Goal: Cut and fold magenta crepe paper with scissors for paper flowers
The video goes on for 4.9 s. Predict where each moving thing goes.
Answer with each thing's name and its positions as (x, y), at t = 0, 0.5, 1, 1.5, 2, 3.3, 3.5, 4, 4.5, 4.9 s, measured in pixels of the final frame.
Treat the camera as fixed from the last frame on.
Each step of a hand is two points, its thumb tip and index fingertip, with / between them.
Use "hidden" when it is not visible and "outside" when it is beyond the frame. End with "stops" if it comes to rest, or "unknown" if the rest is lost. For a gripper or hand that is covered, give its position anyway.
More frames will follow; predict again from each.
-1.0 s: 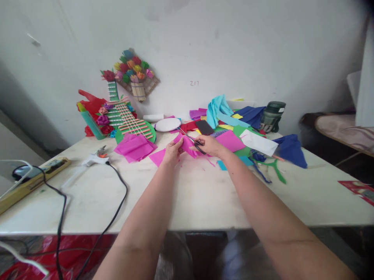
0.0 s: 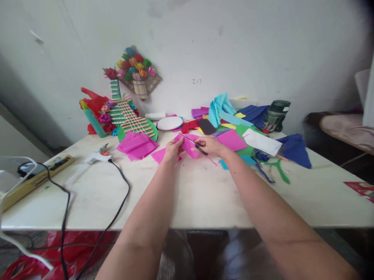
right hand: (193, 149)/(193, 147) (198, 148)/(197, 146) (198, 149)/(198, 144) stops

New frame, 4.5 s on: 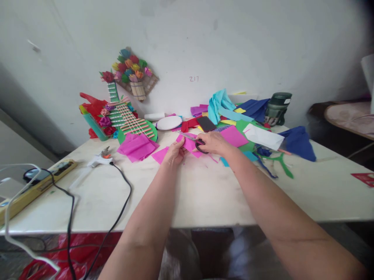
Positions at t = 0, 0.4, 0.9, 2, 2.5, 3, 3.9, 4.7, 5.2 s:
black-handled scissors: (196, 141) (196, 142) (196, 141) (197, 142) (196, 143) (196, 142) (201, 133) (198, 141) (197, 141)
right hand: (198, 146)/(196, 140) (196, 147)/(197, 140) (196, 147)/(196, 139) (196, 148)/(194, 132) (195, 147)/(193, 134) (197, 146)/(193, 135) (200, 137)/(200, 137) (195, 149)/(199, 140) (196, 146)/(198, 141)

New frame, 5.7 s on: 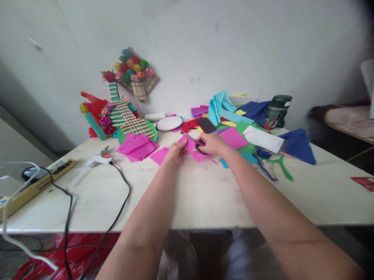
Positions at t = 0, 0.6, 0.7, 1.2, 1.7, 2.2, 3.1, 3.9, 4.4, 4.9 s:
black-handled scissors: (196, 142) (196, 142) (196, 142) (199, 136) (203, 134) (204, 137) (199, 132) (200, 131) (206, 123) (199, 129)
long magenta crepe paper strip: (192, 149) (192, 149) (193, 149) (195, 149) (194, 147) (194, 147) (193, 148) (201, 153) (195, 140) (184, 140)
left hand: (189, 140)/(188, 140) (188, 139)/(188, 141) (187, 139)/(188, 140) (187, 139)/(187, 140) (183, 137)/(181, 139) (183, 138)/(182, 139) (186, 138)/(187, 139) (198, 143)/(199, 146) (192, 140)/(190, 144) (183, 136)/(182, 139)
right hand: (196, 147)/(198, 142) (197, 146)/(197, 141) (197, 147)/(197, 141) (196, 142)/(201, 141) (200, 140)/(204, 140) (201, 143)/(207, 141) (197, 138)/(197, 134) (195, 136)/(196, 129) (201, 130)/(203, 124) (192, 135)/(194, 130)

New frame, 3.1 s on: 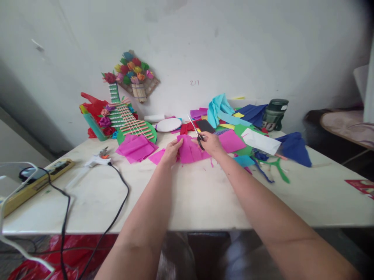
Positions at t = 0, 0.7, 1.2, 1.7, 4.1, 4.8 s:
black-handled scissors: (198, 134) (199, 133) (204, 126) (198, 131) (198, 146) (200, 145)
long magenta crepe paper strip: (192, 150) (199, 154) (194, 142) (183, 141) (189, 144) (190, 145)
left hand: (185, 140)/(186, 140) (196, 145)/(197, 148) (191, 142)/(189, 146) (182, 138)/(182, 141) (185, 142)/(185, 142) (186, 142)/(185, 141)
right hand: (195, 140)/(196, 136) (194, 138)/(195, 131) (200, 132)/(201, 126) (191, 137)/(192, 132) (198, 150)/(199, 148) (196, 150)/(198, 150)

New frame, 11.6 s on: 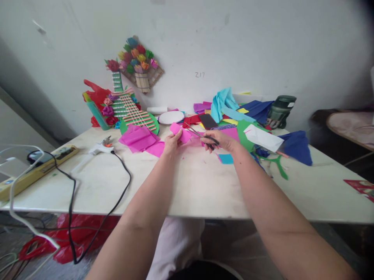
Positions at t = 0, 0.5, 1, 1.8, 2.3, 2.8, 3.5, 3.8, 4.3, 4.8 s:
right hand: (199, 139)/(205, 143) (199, 140)/(204, 146) (194, 145)/(200, 145) (193, 143)/(200, 144) (201, 136)/(203, 144) (199, 140)/(205, 144) (198, 141)/(202, 143) (198, 142)/(202, 143) (198, 143)/(202, 136) (198, 141)/(205, 144)

